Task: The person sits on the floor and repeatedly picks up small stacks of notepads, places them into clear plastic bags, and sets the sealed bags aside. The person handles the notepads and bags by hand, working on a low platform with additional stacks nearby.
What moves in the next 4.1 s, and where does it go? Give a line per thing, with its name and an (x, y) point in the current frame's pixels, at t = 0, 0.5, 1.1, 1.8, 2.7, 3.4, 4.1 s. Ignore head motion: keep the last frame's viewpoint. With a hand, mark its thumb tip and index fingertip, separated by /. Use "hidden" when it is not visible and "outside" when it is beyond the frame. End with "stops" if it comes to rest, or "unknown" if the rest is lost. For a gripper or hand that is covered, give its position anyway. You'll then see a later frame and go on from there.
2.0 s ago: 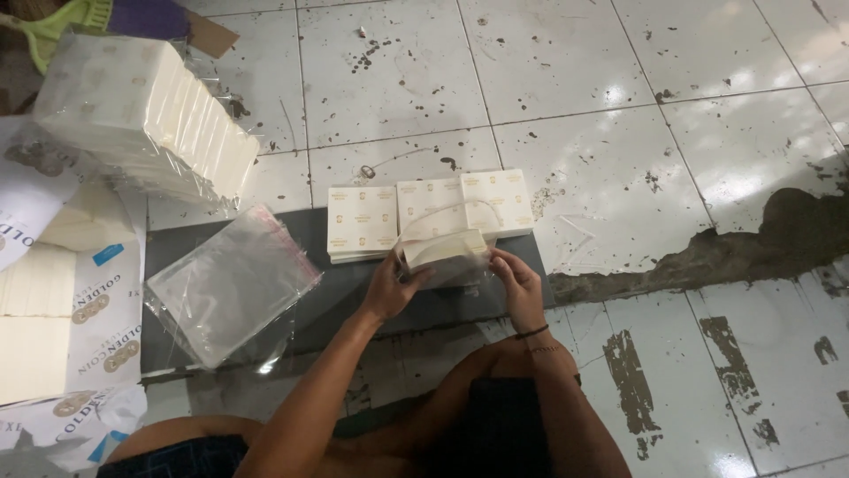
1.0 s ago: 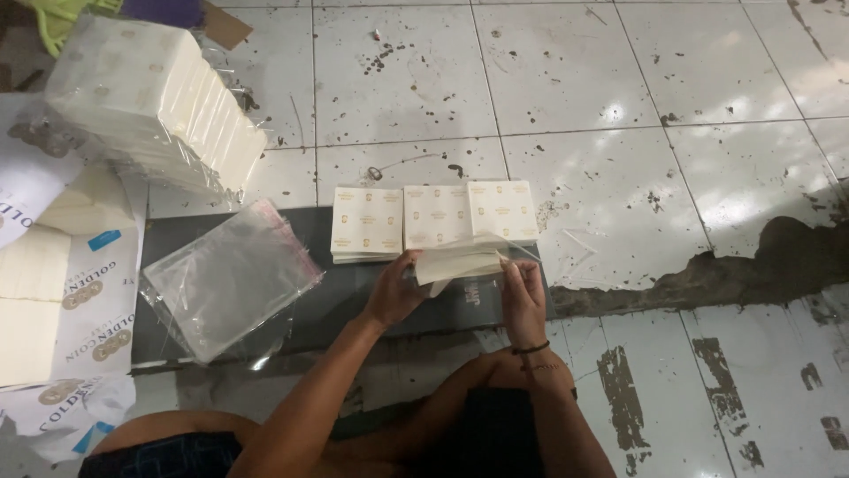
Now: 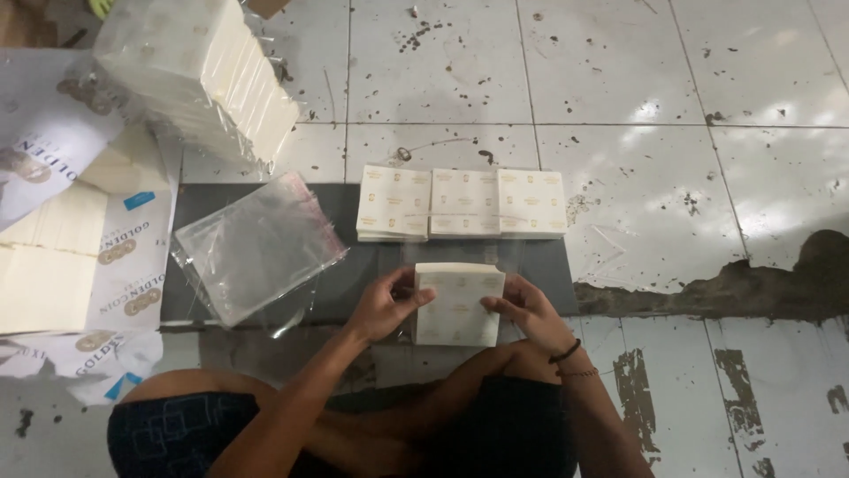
stack of cream notepads: (458, 305) (431, 251) stops
clear plastic bag: (458, 292) (431, 243) (429, 233) (421, 234) (430, 234) stops
thin clear adhesive backing strip: hidden hidden hidden (389, 166) (636, 198) (551, 202) (551, 202)
left hand: (432, 291)/(423, 270) (404, 227)/(399, 216) (388, 182)/(388, 188) (385, 170)/(391, 170) (379, 173)/(388, 177) (392, 190)/(390, 193) (396, 202)/(389, 190)
right hand: (476, 296)/(480, 287) (456, 246)/(459, 237) (458, 234)/(478, 219) (385, 164)/(395, 167) (691, 206)/(693, 202) (474, 194)/(477, 192) (471, 206)/(469, 192)

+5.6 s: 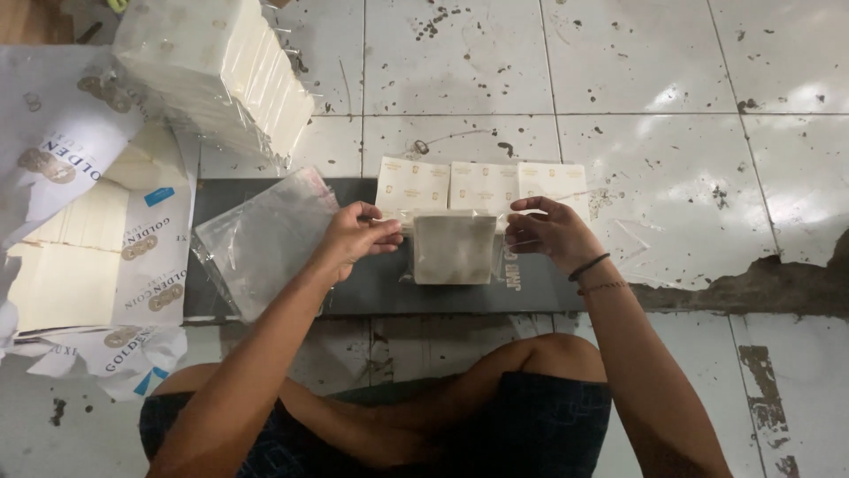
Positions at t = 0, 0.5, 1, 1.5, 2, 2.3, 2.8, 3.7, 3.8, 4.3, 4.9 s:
stack of cream notepads: (454, 247) (454, 253) (452, 249) (459, 258) (461, 264) (464, 266) (457, 286) outside outside outside outside
clear plastic bag: (454, 244) (454, 250) (452, 247) (459, 258) (461, 264) (464, 266) (459, 282) outside (161, 6) outside outside
left hand: (399, 224)/(380, 216) (399, 243)/(382, 243) (404, 230)/(393, 218) (429, 271)/(419, 245) (449, 290)/(440, 240) (459, 303)/(446, 244) (437, 291)/(447, 275) outside/(141, 47) outside/(176, 46) outside/(170, 101) (149, 91)/(194, 144)
right hand: (512, 217)/(512, 208) (505, 245)/(512, 226) (493, 235)/(500, 229) (490, 272)/(496, 257) (472, 299)/(482, 243) (456, 297)/(476, 242) (468, 267)/(471, 276) unknown

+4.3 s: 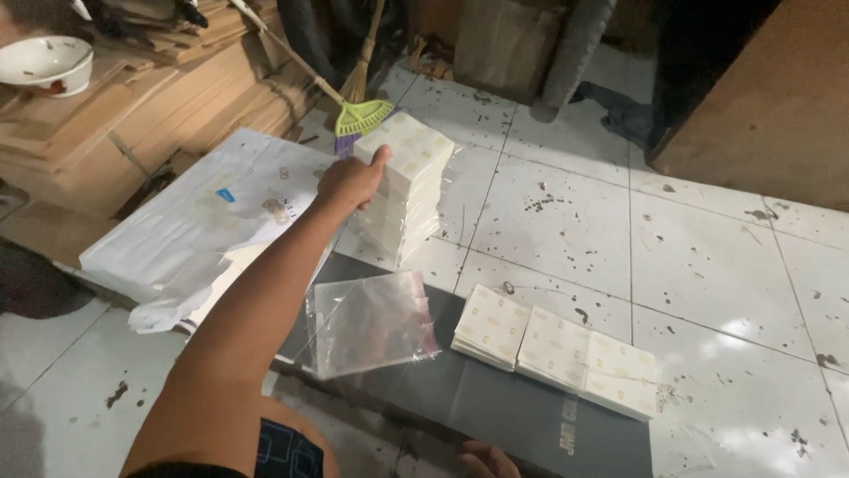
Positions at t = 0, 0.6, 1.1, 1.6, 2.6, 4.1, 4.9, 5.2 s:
left hand: (386, 144)/(371, 201) (369, 193)/(372, 230) (353, 335)/(330, 307) (351, 328)/(338, 318) (428, 350)/(422, 346) (439, 366)/(431, 365) (469, 377)/(468, 352) (518, 391)/(514, 356)
right hand: (460, 448)/(459, 448) (429, 361)/(427, 357) (419, 340)/(419, 318) (405, 313)/(409, 308) (481, 360)/(478, 344) (638, 385)/(646, 412) (635, 385)/(646, 405) (641, 382)/(657, 403)

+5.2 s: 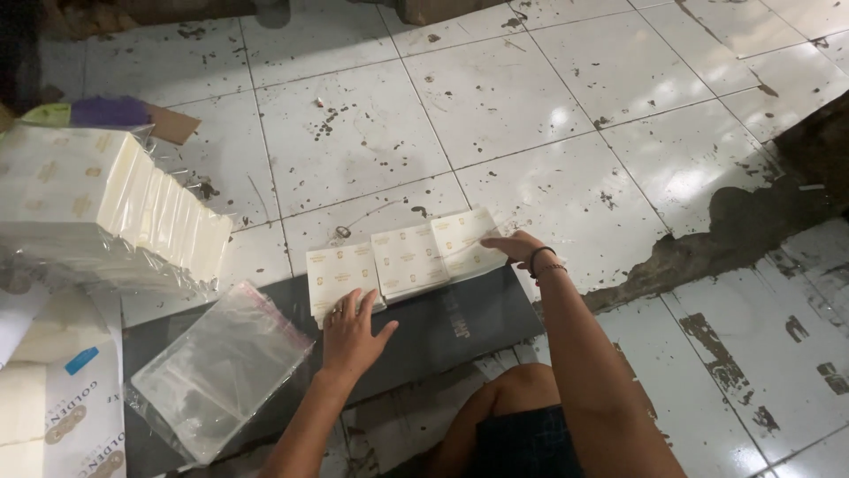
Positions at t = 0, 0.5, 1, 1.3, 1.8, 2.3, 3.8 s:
stack of cream notepads: (467, 243) (465, 241) (541, 218) (445, 293) (397, 321) (388, 316) (400, 324)
thin clear adhesive backing strip: hidden hidden hidden (474, 274) (451, 293) (432, 310) hidden
left hand: (395, 324)/(375, 295) (397, 324)/(372, 296) (412, 307)/(391, 281) (392, 277)/(404, 276) (396, 340)/(381, 311) (396, 334)/(373, 317) (391, 342)/(374, 316)
right hand: (483, 243)/(506, 246) (478, 242)/(491, 245) (550, 227)/(569, 213) (461, 302)/(460, 280) (420, 329)/(421, 292) (438, 309)/(440, 304) (418, 334)/(413, 301)

